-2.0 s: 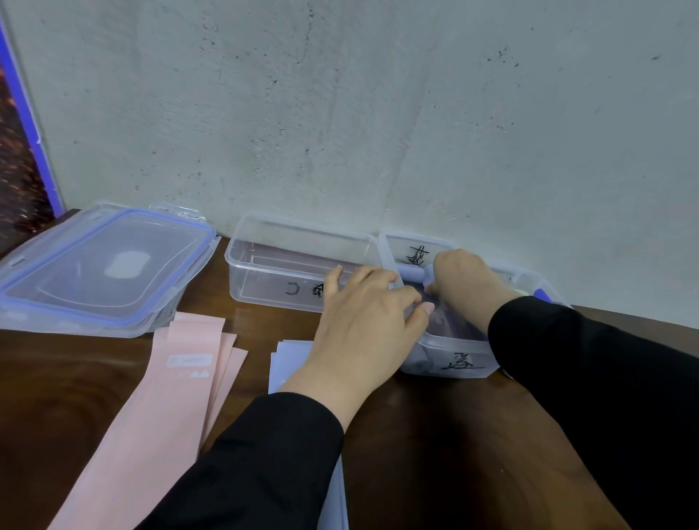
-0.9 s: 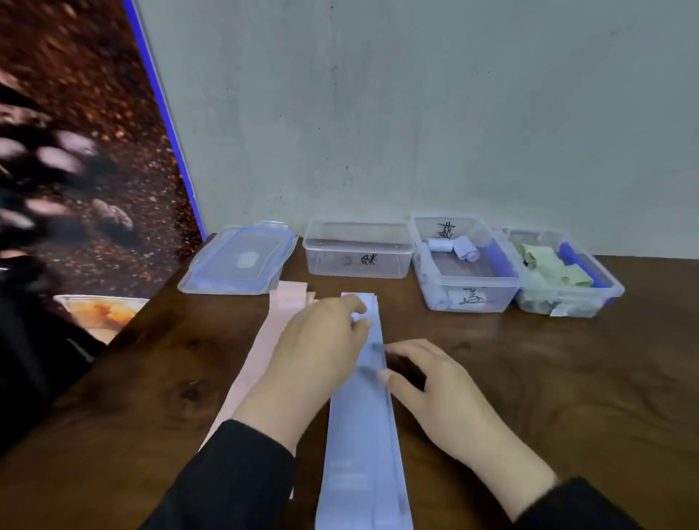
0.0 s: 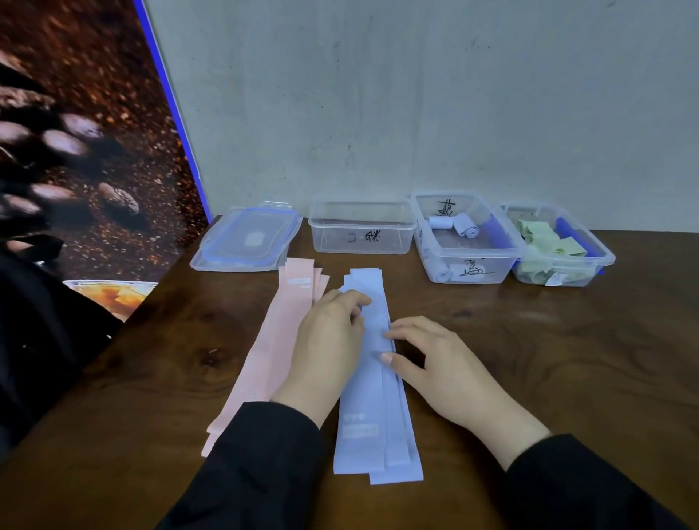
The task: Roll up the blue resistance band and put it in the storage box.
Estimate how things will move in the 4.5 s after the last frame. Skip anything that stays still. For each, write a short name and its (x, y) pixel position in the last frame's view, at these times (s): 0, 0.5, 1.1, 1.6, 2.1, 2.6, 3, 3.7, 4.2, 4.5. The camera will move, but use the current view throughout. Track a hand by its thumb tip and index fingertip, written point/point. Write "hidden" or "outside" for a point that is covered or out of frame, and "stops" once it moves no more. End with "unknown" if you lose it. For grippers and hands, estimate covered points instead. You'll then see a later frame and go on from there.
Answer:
blue resistance band: (367, 366) (392, 357) (555, 322) (557, 412) (557, 412) (556, 409) (554, 409) (551, 403) stops
left hand: (355, 312)/(368, 292) (400, 316)/(414, 304) (514, 317)/(560, 258) (523, 373)/(530, 319) (525, 434)/(531, 424) (551, 523)/(537, 508) (545, 491)/(535, 501) (533, 481)/(519, 491) (532, 473)/(519, 485) (537, 477)/(520, 485)
right hand: (382, 353)/(381, 330) (439, 304)/(440, 285) (607, 249)/(613, 212) (546, 347)/(552, 318) (552, 378)/(535, 361) outside (568, 501)/(567, 514) (564, 501)/(559, 504) (562, 502)/(565, 501) (566, 497)/(562, 495)

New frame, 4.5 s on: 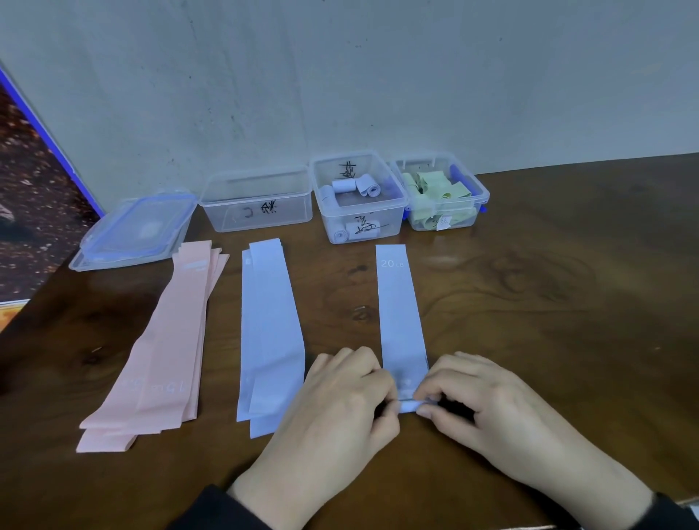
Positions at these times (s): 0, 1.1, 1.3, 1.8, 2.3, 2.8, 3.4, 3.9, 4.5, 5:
left hand: (397, 398)/(389, 408) (395, 381)/(392, 391) (394, 373)/(390, 388) (394, 384)/(392, 382) (396, 384)/(393, 375) (394, 383)/(393, 374) (391, 378)/(392, 373) (390, 374)/(393, 371) (395, 381)/(394, 373) (393, 379)/(392, 367)
right hand: (421, 409)/(421, 408) (417, 387)/(416, 395) (418, 378)/(418, 385) (413, 384)/(411, 384) (416, 382)/(408, 379) (415, 382)/(409, 378) (414, 388)/(406, 370) (414, 391)/(409, 371) (414, 391)/(416, 377) (414, 386)/(412, 373)

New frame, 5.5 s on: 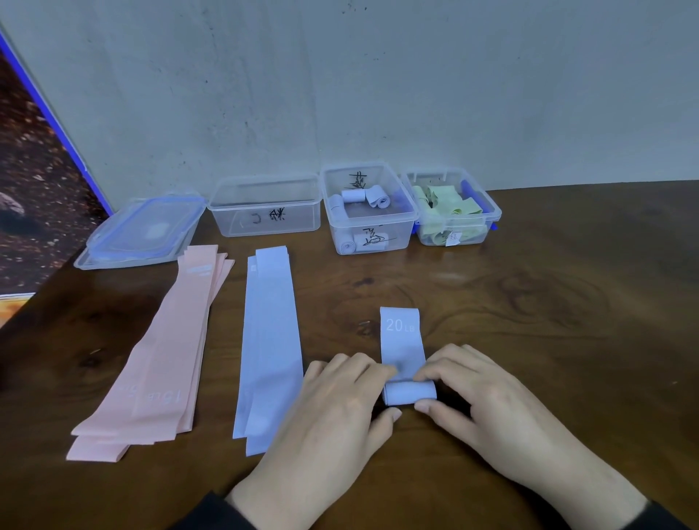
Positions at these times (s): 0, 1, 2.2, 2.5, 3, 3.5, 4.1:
blue resistance band: (405, 363) (405, 373) (408, 387) (408, 383) (407, 370) (410, 359) (400, 339)
left hand: (396, 404)/(394, 378) (394, 402)/(396, 386) (393, 405)/(397, 385) (389, 397)/(393, 384) (396, 389)/(391, 365) (409, 359)/(410, 332) (394, 335)/(403, 301)
right hand: (419, 405)/(415, 391) (418, 404)/(409, 392) (418, 411)/(411, 383) (422, 400)/(412, 378) (424, 388)/(411, 357) (413, 379)/(407, 339) (413, 330)/(402, 312)

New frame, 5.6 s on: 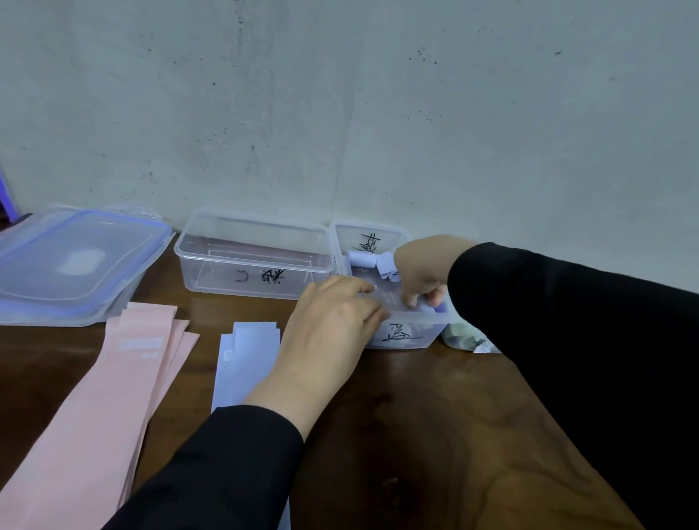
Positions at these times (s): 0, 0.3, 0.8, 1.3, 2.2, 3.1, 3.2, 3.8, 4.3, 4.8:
blue resistance band: (255, 366) (255, 366) (255, 366) (255, 366) (255, 366) (321, 461) (345, 456) outside (543, 479) outside
left hand: (381, 314)/(372, 322) (379, 314)/(372, 322) (381, 314)/(374, 321) (381, 312)/(376, 319) (234, 463)/(239, 413) (255, 501)/(279, 435) (280, 521)/(303, 432) outside (695, 290)/(562, 352) (446, 440)/(422, 399)
right hand: (410, 301)/(420, 295) (405, 304)/(414, 302) (405, 310)/(414, 301) (410, 304)/(412, 299) (285, 494)/(301, 439) (352, 467)/(353, 447) (383, 458)/(381, 439) (454, 476)/(441, 462) outside/(492, 528) outside/(513, 469)

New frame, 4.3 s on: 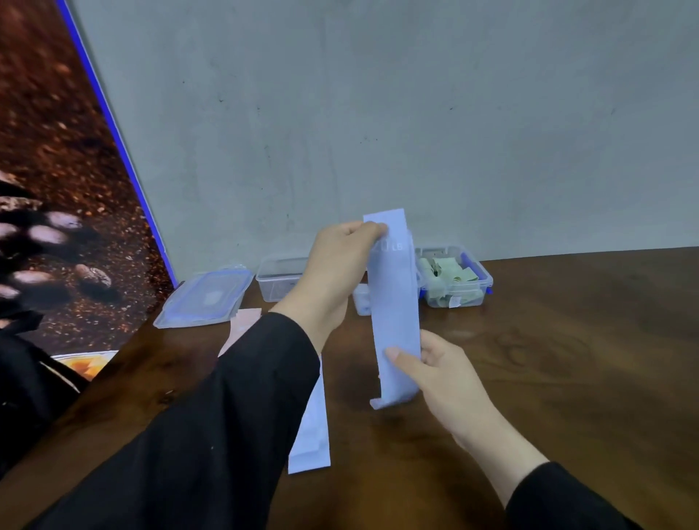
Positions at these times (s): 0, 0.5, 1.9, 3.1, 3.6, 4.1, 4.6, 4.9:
blue resistance band: (394, 309) (419, 389) (408, 387) (406, 383) (407, 382) (407, 380) stops
left hand: (387, 224)/(368, 254) (386, 327)/(381, 317) (418, 457)/(413, 463) (415, 449)/(412, 455) (416, 442)/(408, 455) (410, 435)/(407, 446) (409, 427)/(407, 442) (415, 436)/(409, 429)
right hand: (390, 345)/(386, 338) (437, 372)/(445, 350) (432, 461)/(437, 464) (430, 454)/(426, 456) (428, 447)/(424, 451) (427, 451)/(429, 450) (427, 437)/(425, 440) (428, 433)/(422, 433)

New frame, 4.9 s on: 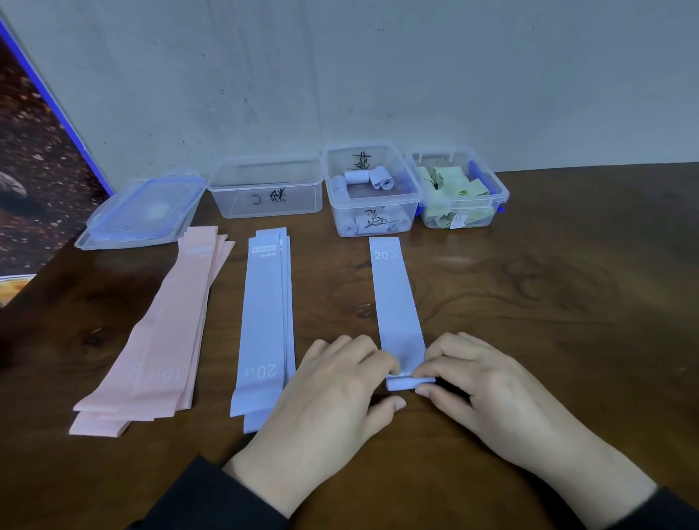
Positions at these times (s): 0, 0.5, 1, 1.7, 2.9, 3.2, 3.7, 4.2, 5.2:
blue resistance band: (398, 316) (398, 317) (400, 321) (398, 322) (407, 330) (408, 333) (409, 338) (409, 341) (409, 348)
left hand: (403, 390)/(396, 378) (391, 372)/(393, 378) (394, 377)/(394, 378) (394, 380)/(392, 378) (398, 380)/(397, 364) (392, 374)/(395, 370) (395, 376)/(394, 369) (393, 376)/(393, 370) (394, 375)/(397, 358)

